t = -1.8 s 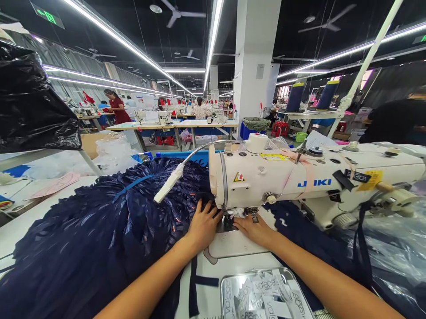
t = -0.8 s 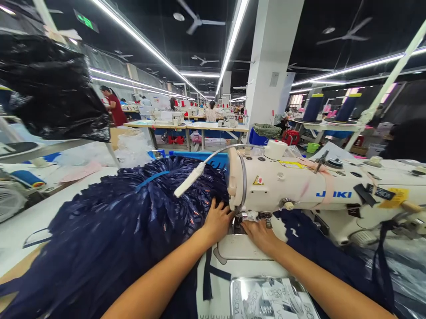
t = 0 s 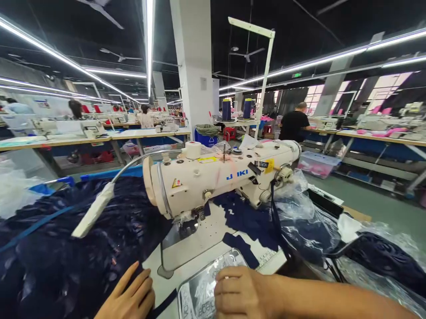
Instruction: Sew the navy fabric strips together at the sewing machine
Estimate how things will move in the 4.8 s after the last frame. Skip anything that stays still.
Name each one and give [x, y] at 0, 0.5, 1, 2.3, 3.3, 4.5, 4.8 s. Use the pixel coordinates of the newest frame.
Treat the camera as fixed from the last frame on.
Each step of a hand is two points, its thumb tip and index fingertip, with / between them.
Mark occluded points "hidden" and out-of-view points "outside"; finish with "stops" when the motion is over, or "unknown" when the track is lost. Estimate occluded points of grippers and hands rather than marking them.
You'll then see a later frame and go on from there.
navy fabric strip: hidden hidden [189, 227] [189, 246] [186, 247] [188, 242] [188, 237]
right hand: outside [223, 214]/[225, 215] [211, 222]/[209, 226] [196, 239]/[194, 244] [194, 244]/[188, 248] [195, 239]/[189, 241] [198, 235]/[190, 237]

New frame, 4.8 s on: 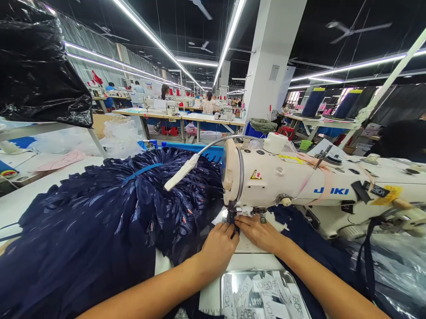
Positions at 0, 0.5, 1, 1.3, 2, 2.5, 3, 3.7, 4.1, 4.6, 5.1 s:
left hand: [232, 243]/[236, 236] [231, 234]/[235, 231] [230, 235]/[237, 231] [216, 227]/[228, 227] [216, 235]/[231, 231] [219, 233]/[231, 229] [214, 225]/[230, 223] [215, 218]/[224, 212] [217, 215]/[226, 212] [217, 214]/[226, 214] [218, 221]/[226, 219]
right hand: [244, 227]/[234, 224] [243, 224]/[233, 221] [242, 224]/[234, 218] [237, 233]/[232, 229] [239, 232]/[234, 231] [237, 232]/[234, 231] [238, 231]/[232, 222] [239, 219]/[235, 221] stops

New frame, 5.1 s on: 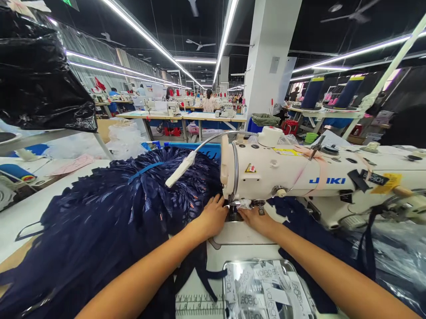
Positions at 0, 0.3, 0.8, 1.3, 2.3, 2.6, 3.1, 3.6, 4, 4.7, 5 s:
navy fabric strip: hidden [205, 243] [200, 244] [213, 236] [235, 223] [233, 221] [233, 219] [233, 220] [234, 217] stops
left hand: [219, 215]/[228, 213] [204, 257]/[215, 260] [181, 245]/[195, 248] unknown
right hand: [240, 212]/[236, 213] [252, 219]/[247, 222] [304, 224]/[301, 230] [284, 209]/[280, 212] [244, 222]/[242, 223] [241, 219]/[236, 221] [238, 217]/[237, 222] [241, 225]/[234, 223] [246, 217]/[234, 216] [249, 216]/[235, 212] [245, 215]/[236, 212]

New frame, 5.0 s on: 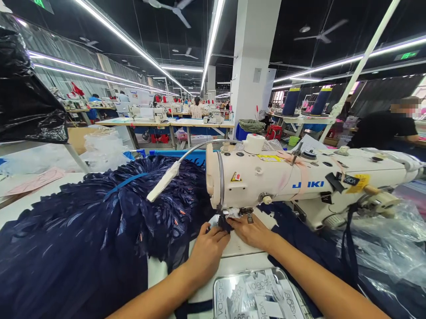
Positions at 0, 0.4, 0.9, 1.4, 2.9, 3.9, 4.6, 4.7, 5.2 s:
navy fabric strip: hidden hidden hidden hidden hidden hidden [185, 247] [186, 248] [213, 272]
left hand: [219, 242]/[230, 240] [211, 234]/[221, 231] [210, 238]/[223, 235] [207, 238]/[222, 234] [207, 223]/[217, 217] [209, 219]/[218, 217] [191, 284]/[196, 281] [193, 285]/[191, 288] [216, 260]/[211, 274]
right hand: [235, 225]/[226, 222] [230, 234]/[223, 231] [231, 235]/[224, 234] [231, 234]/[224, 233] [231, 219]/[229, 225] [230, 222]/[227, 223] [235, 223]/[226, 221] [236, 225]/[227, 223] [269, 209]/[269, 214]

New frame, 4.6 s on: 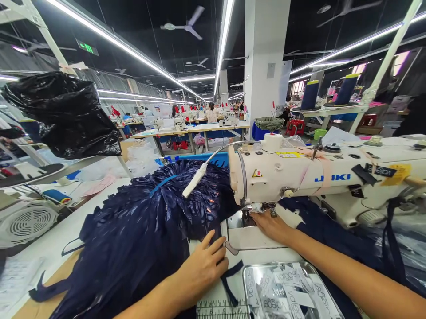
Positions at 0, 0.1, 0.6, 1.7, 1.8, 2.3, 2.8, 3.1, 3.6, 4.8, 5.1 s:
navy fabric strip: [214, 236] [215, 236] [240, 255] [246, 223] [246, 222] [246, 222] [246, 224] [247, 226] [243, 227] [248, 226] [248, 225]
small navy fabric tab: hidden hidden hidden [290, 205] [288, 206] [283, 227] [263, 227] [255, 224] [252, 221] stops
left hand: [222, 266]/[226, 264] [223, 266]/[222, 269] [242, 245]/[239, 257] [238, 241]/[252, 238] [238, 241]/[252, 238] [241, 242]/[252, 239] [242, 244]/[253, 240] [242, 245]/[251, 243] [238, 241]/[246, 243] [243, 248]/[250, 246] [244, 246]/[251, 245]
right hand: [258, 218]/[249, 216] [258, 219]/[249, 218] [292, 205]/[293, 210] [296, 203]/[292, 208] [295, 205]/[291, 210] [288, 227]/[289, 233] [265, 227]/[262, 224] [256, 227]/[255, 226] [258, 228]/[256, 228] [252, 222]/[252, 228] [253, 222]/[252, 227]

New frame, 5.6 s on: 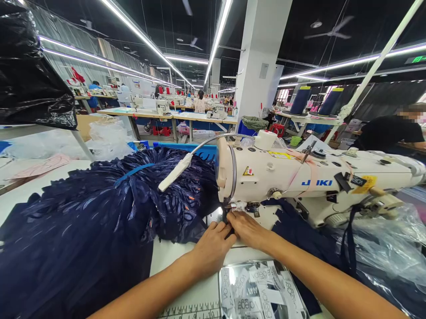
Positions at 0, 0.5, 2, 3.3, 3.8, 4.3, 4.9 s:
navy fabric strip: [228, 223] [229, 225] [227, 216] stops
left hand: [223, 247]/[230, 246] [222, 247]/[228, 247] [225, 231]/[231, 228] [218, 226]/[229, 226] [212, 239]/[227, 227] [210, 229]/[227, 225] [209, 226]/[227, 224]
right hand: [237, 227]/[228, 226] [236, 226]/[227, 227] [243, 222]/[228, 215] [235, 225]/[228, 226] [234, 227]/[229, 227] [234, 226]/[229, 225] [233, 222]/[229, 220]

